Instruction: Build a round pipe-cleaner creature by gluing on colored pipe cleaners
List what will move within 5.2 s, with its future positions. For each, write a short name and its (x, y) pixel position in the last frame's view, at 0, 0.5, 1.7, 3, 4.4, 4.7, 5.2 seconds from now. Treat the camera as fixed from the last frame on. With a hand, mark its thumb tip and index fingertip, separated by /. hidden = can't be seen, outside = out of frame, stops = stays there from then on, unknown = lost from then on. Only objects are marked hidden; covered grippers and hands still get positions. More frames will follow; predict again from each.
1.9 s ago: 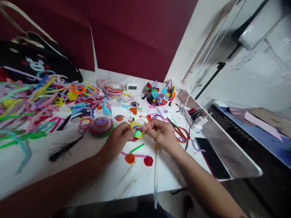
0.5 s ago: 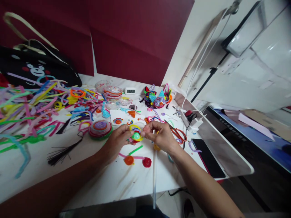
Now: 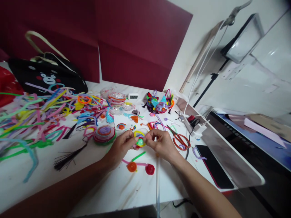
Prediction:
yellow hot glue gun: (160, 154) (160, 154) (160, 154) (175, 137) hidden (171, 159) (166, 160)
left hand: (140, 137)/(133, 142) (140, 136)/(135, 140) (140, 135)/(135, 136) (140, 136)/(136, 138) (138, 138)/(135, 142) stops
right hand: (145, 140)/(145, 141) (147, 137)/(147, 139) (155, 142)/(155, 143) (177, 147)/(174, 135) unknown

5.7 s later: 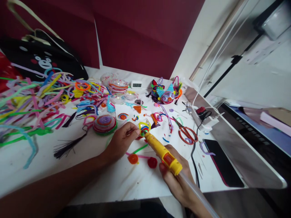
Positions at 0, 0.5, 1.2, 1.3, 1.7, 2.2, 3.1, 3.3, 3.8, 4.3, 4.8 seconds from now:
right hand: (163, 165)/(160, 163) (162, 165)/(160, 162) (163, 162)/(161, 159) (163, 161)/(161, 158) (162, 161)/(161, 161) (161, 164)/(159, 163) (163, 161)/(162, 161) (161, 163)/(161, 162) (163, 162)/(163, 162) (165, 161)/(166, 162) (165, 163)/(166, 164)

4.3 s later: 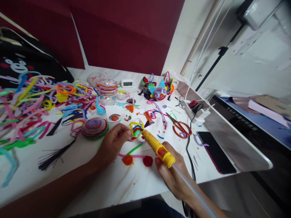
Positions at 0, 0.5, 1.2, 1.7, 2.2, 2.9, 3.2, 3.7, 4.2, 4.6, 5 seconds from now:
yellow hot glue gun: (158, 148) (158, 149) (153, 153) (158, 150) (157, 150) (157, 150) (159, 150) (163, 148) (151, 159) stops
short light purple pipe-cleaner piece: hidden hidden hidden hidden hidden hidden hidden (142, 141) (142, 141) (143, 137) (145, 131)
right hand: (159, 160)/(159, 160) (159, 161)/(160, 162) (156, 163)/(155, 163) (159, 161)/(160, 163) (158, 161)/(160, 164) (158, 161)/(160, 163) (160, 161)/(159, 162) (169, 156)/(163, 146) (152, 144)/(150, 145) (145, 140)/(147, 142) (147, 136)/(145, 132)

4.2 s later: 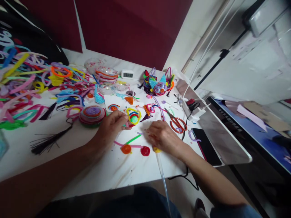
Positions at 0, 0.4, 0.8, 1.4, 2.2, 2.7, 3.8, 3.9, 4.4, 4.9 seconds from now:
short light purple pipe-cleaner piece: (140, 133) (143, 128) (146, 122) (135, 116) (134, 117) (133, 116) (138, 114) (137, 114) (137, 114) (134, 114)
right hand: (150, 136)/(148, 136) (143, 132)/(145, 134) (148, 127)/(146, 123) (138, 122)/(137, 120) (137, 120)/(137, 118) (136, 118)/(139, 115) (131, 123)/(140, 113) (132, 122)/(140, 114) (133, 117)/(140, 113) (136, 115)/(139, 116)

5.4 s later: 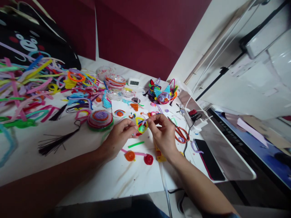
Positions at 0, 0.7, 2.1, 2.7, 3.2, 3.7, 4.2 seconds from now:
round pipe-cleaner creature with yellow-rimmed eyes: (141, 126) (140, 127) (140, 127) (142, 128) (143, 130) stops
short light purple pipe-cleaner piece: (144, 122) hidden (141, 124) (142, 125) (143, 127) stops
right hand: (149, 120)/(150, 122) (146, 126)/(144, 127) (144, 125)/(145, 127) (145, 129)/(150, 117) (147, 133)/(145, 120) (150, 134)/(147, 119) (149, 130)/(146, 117)

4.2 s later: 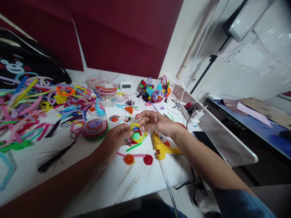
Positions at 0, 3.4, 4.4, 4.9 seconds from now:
round pipe-cleaner creature with yellow-rimmed eyes: (137, 133) (129, 121) (132, 121) (135, 119)
left hand: (135, 132)/(130, 135) (120, 120)/(119, 117) (123, 121)/(124, 117) (122, 119)/(129, 114)

